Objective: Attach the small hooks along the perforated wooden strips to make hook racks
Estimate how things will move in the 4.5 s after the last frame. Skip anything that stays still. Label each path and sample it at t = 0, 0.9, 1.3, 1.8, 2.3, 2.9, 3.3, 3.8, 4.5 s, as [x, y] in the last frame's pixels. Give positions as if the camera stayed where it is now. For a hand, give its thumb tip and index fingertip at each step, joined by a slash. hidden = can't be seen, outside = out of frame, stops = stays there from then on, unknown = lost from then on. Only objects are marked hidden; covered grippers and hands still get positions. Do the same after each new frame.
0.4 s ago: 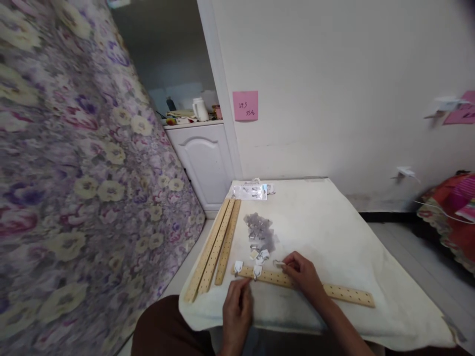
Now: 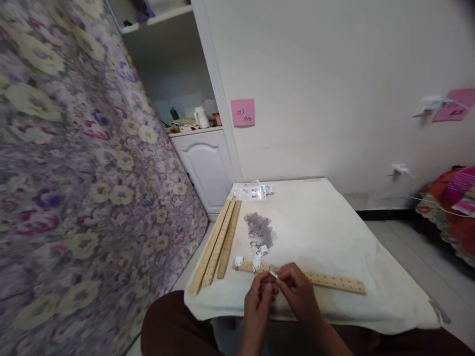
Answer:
small white adhesive hook: [274, 275] [272, 286] [274, 288] [280, 292] [284, 285] [276, 270] stops
left hand: [272, 284]/[271, 273] [273, 288]/[270, 282] [275, 288]/[272, 282] [279, 290]/[279, 286] [281, 283]/[281, 287] [275, 292]/[280, 290] [272, 292]/[275, 274] [270, 295]/[275, 273] [269, 294]/[275, 270]
right hand: [278, 279]/[280, 283] [283, 292]/[282, 288] [290, 281]/[288, 284] [283, 285]/[283, 288] [285, 278]/[284, 277] [279, 265]/[277, 265] stops

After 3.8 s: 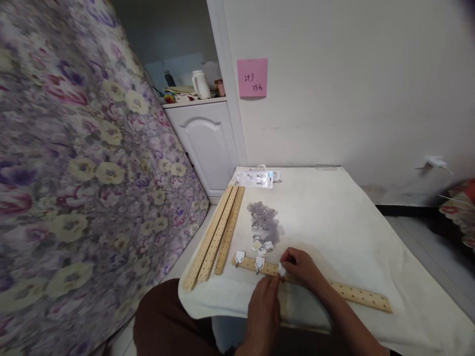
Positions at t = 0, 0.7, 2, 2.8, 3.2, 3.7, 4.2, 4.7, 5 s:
small white adhesive hook: hidden hidden [262, 251] [262, 251] [263, 250] [287, 249] [313, 267] [312, 273] [311, 275]
left hand: [274, 300]/[282, 276] [273, 298]/[281, 272] [273, 294]/[282, 275] [270, 297]/[278, 275] [270, 297]/[279, 277] [270, 294]/[279, 278] [286, 314]/[297, 307] [302, 316]/[315, 308] [300, 312]/[311, 294]
right hand: [286, 264]/[283, 265] [286, 264]/[284, 265] [284, 269]/[285, 267] [282, 252]/[278, 251] [273, 249]/[270, 248] [292, 246]/[292, 248] [314, 263]/[310, 261] [312, 268]/[309, 269] [310, 268]/[306, 269]

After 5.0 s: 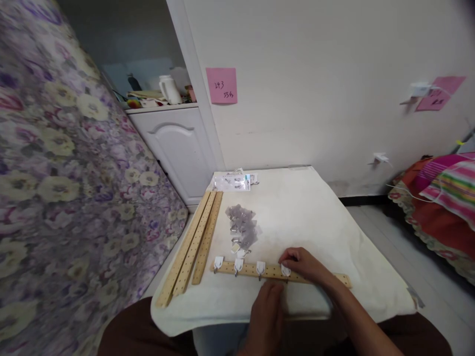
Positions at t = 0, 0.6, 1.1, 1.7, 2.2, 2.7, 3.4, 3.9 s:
left hand: [277, 307]/[286, 288] [277, 305]/[284, 276] [278, 304]/[284, 276] [279, 302]/[286, 277] [278, 306]/[285, 277] [278, 299]/[286, 277] [277, 301]/[286, 282] [279, 310]/[288, 302]
right hand: [285, 263]/[281, 265] [284, 263]/[281, 266] [284, 264]/[281, 267] [284, 265]/[281, 266] [285, 266]/[281, 267] [285, 267]/[283, 268] [284, 260]/[282, 259] [277, 251]/[275, 254]

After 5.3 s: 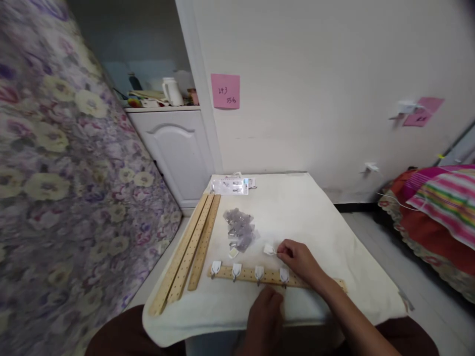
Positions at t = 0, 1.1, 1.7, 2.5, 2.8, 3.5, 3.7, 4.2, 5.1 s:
small white adhesive hook: [269, 249] [313, 297] [320, 302] [311, 273] stops
left hand: [276, 313]/[285, 307] [315, 305]/[313, 318] [319, 305]/[319, 321] [311, 315]/[320, 314] [307, 313]/[317, 299] [305, 318]/[317, 293] [306, 315]/[316, 292] [306, 313]/[317, 294] [306, 309]/[316, 296]
right hand: [281, 255]/[280, 257] [319, 320]/[318, 324] [322, 294]/[320, 295] [315, 268]/[313, 269] [314, 268]/[311, 270] [315, 269]/[313, 271] [316, 269]/[314, 272] [315, 269]/[314, 272] [313, 275]/[314, 274]

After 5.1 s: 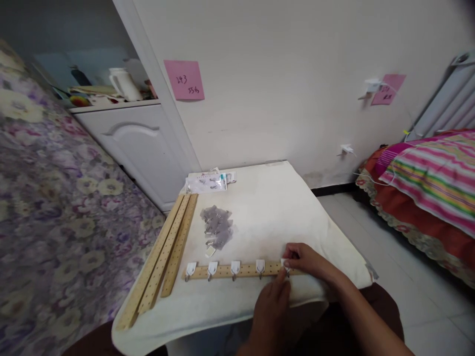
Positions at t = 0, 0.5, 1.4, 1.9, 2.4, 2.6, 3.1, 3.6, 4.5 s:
small white adhesive hook: [210, 251] [210, 251] [210, 251] [206, 253] [219, 238] [237, 233] [278, 245] [276, 281] [270, 284]
left hand: [281, 298]/[290, 284] [280, 300]/[289, 287] [285, 321]/[283, 319] [290, 311]/[286, 314] [289, 319]/[283, 319] [285, 315]/[280, 316] [277, 301]/[283, 302] [278, 281]/[277, 282] [272, 287]/[274, 284]
right hand: [286, 264]/[287, 263] [286, 261]/[285, 261] [241, 249]/[237, 252] [211, 254]/[207, 255] [218, 242]/[220, 244] [236, 235]/[240, 238] [278, 249]/[277, 251] [286, 279]/[268, 277] [287, 278]/[283, 276]

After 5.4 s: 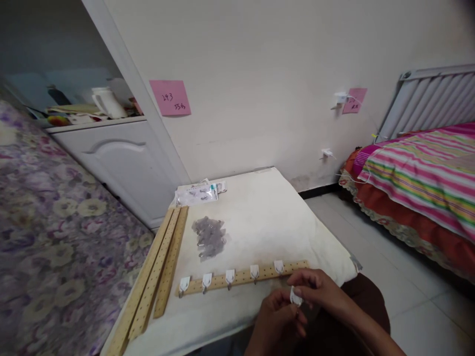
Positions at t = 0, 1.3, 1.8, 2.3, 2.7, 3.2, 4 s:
small white adhesive hook: [295, 297] [301, 260] stops
left hand: [302, 307]/[298, 305] [299, 301]/[307, 286] [297, 298]/[302, 271] stops
right hand: [293, 290]/[292, 289] [299, 255]/[298, 258] [299, 255]/[298, 258] [299, 254]/[298, 258] [300, 257]/[297, 258] [301, 260]/[297, 259] [302, 254]/[296, 253]

